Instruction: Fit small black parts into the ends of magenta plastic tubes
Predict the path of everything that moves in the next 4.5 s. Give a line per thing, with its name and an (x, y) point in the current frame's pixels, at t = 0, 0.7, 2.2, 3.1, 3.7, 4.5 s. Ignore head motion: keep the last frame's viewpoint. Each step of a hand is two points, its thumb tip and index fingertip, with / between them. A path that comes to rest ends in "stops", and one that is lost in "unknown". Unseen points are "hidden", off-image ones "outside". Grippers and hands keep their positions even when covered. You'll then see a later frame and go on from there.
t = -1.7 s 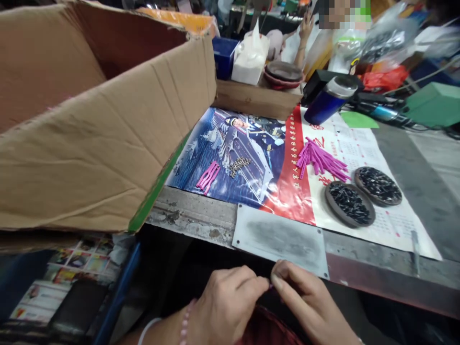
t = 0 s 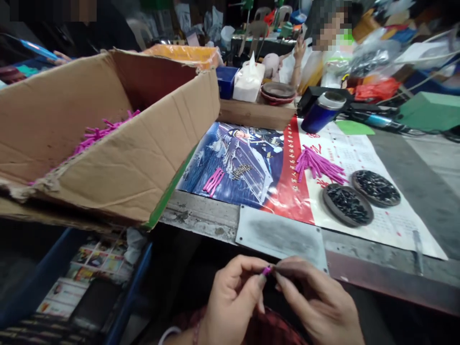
magenta plastic tube: (266, 272) (296, 280) (284, 272) (293, 282) (304, 297) hidden
small dark metal tip: (273, 270) (299, 278) (291, 275) (297, 285) (308, 301) hidden
left hand: (266, 271)/(270, 273) (305, 281)/(299, 282) (290, 274)/(287, 274) (297, 287)/(294, 286) (300, 299)/(306, 309) (300, 313)/(315, 323)
right hand: (277, 272)/(275, 279) (304, 285)/(301, 279) (291, 278)/(294, 278) (297, 289)/(298, 287) (300, 301)/(310, 305) (309, 298)/(301, 314)

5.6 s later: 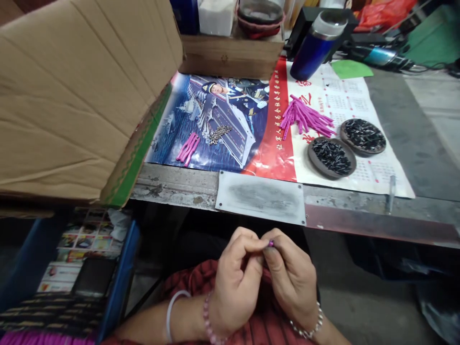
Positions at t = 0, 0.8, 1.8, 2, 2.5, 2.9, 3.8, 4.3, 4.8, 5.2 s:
magenta plastic tube: (270, 243) (267, 238) (265, 241) (264, 237) (264, 241) (263, 240) (261, 240) (259, 236) (259, 235) (263, 239)
left hand: (261, 251)/(272, 252) (258, 246)/(267, 248) (254, 247)/(265, 248) (254, 246)/(261, 248) (254, 248)/(262, 247) stops
right hand: (267, 246)/(262, 261) (268, 238)/(263, 260) (262, 244)/(254, 249) (263, 240)/(253, 248) (264, 241)/(258, 261) (260, 238)/(254, 251) (284, 242)/(264, 263) (260, 240)/(254, 244) (258, 237)/(257, 240) (259, 239)/(255, 252)

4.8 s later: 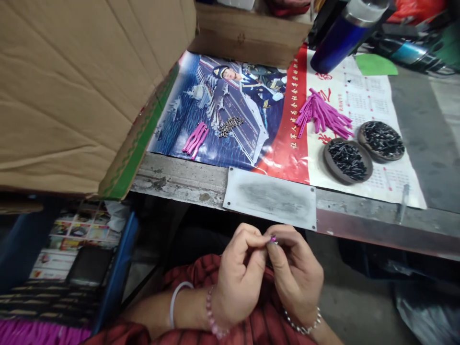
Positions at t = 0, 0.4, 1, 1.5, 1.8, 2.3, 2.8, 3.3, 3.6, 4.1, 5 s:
magenta plastic tube: (272, 240) (276, 245) (275, 244) (274, 244) (273, 246) (268, 241) (275, 238) (277, 234) (277, 234) (279, 238) (282, 244)
small dark metal tip: (276, 242) (276, 244) (277, 245) (277, 247) (275, 246) (271, 244) (278, 241) (280, 235) hidden hidden (285, 248)
left hand: (263, 247)/(273, 249) (265, 251)/(277, 251) (262, 244)/(267, 252) (264, 247)/(272, 250) (264, 248)/(273, 250) (259, 246)/(268, 247) (265, 244)/(272, 248) (270, 241)/(275, 246) (272, 244)/(275, 250) (274, 248)/(281, 253) (275, 249)/(282, 251)
right hand: (271, 242)/(270, 245) (272, 245)/(267, 258) (268, 239)/(266, 262) (279, 233)/(271, 262) (283, 237)/(270, 266) (277, 245)/(263, 254) (278, 243)/(278, 245) (283, 239)/(277, 242) (283, 240)/(274, 251) (288, 236)/(282, 257) (282, 248)/(283, 245)

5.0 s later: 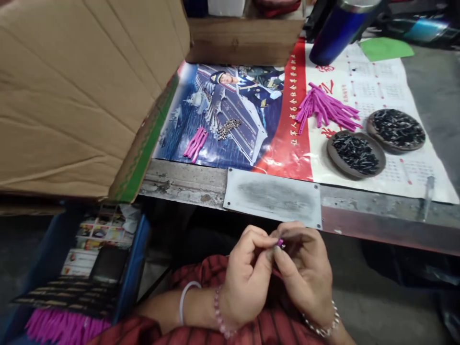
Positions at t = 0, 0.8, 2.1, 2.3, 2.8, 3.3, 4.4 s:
magenta plastic tube: (280, 242) (278, 251) (281, 280) (276, 269) (240, 196) hidden (283, 245)
small dark metal tip: (282, 246) (283, 256) (284, 284) (279, 273) hidden hidden hidden
left hand: (272, 247)/(280, 249) (270, 259)/(279, 261) (268, 279)/(277, 286) (263, 272)/(272, 277) (229, 199)/(241, 202) (261, 196)/(272, 203) (270, 254)/(283, 252)
right hand: (279, 246)/(281, 243) (279, 259)/(277, 259) (307, 269)/(284, 282) (281, 248)/(309, 233) (315, 245)/(315, 237) (308, 250)/(299, 254) (282, 247)/(279, 249)

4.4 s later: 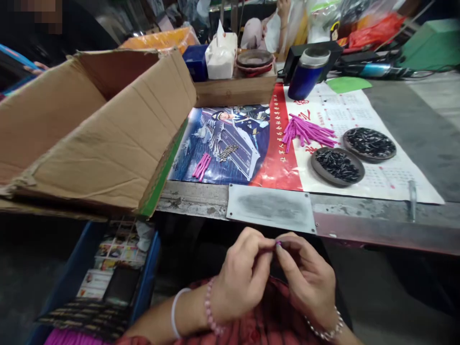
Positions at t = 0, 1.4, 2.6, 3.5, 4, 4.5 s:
magenta plastic tube: (277, 244) (279, 252) (267, 251) (235, 221) (210, 193) (192, 173)
white tissue: (144, 236) (144, 236) (144, 236) (144, 236) (144, 236) (154, 248)
left hand: (267, 253)/(277, 249) (270, 259)/(278, 254) (258, 259)/(265, 263) (227, 227)/(235, 220) (195, 198)/(201, 187) (137, 227)/(131, 224)
right hand: (277, 247)/(275, 249) (300, 235)/(283, 259) (271, 244)/(272, 254) (248, 232)/(245, 255) unknown

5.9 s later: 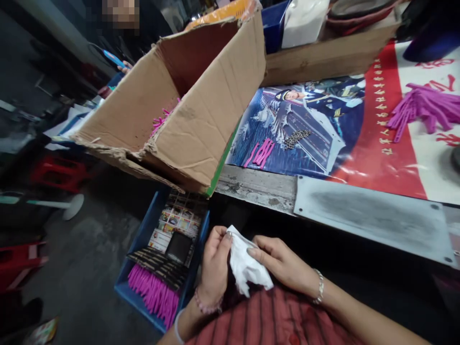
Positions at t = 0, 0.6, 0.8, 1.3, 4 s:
left hand: (230, 233)/(232, 238) (248, 239)/(247, 240) (245, 235)/(246, 237) (245, 232)/(246, 236) (361, 204)/(390, 201)
right hand: (247, 248)/(260, 261) (247, 242)/(257, 261) (247, 240)/(252, 259) (242, 238)/(251, 253) outside/(454, 212)

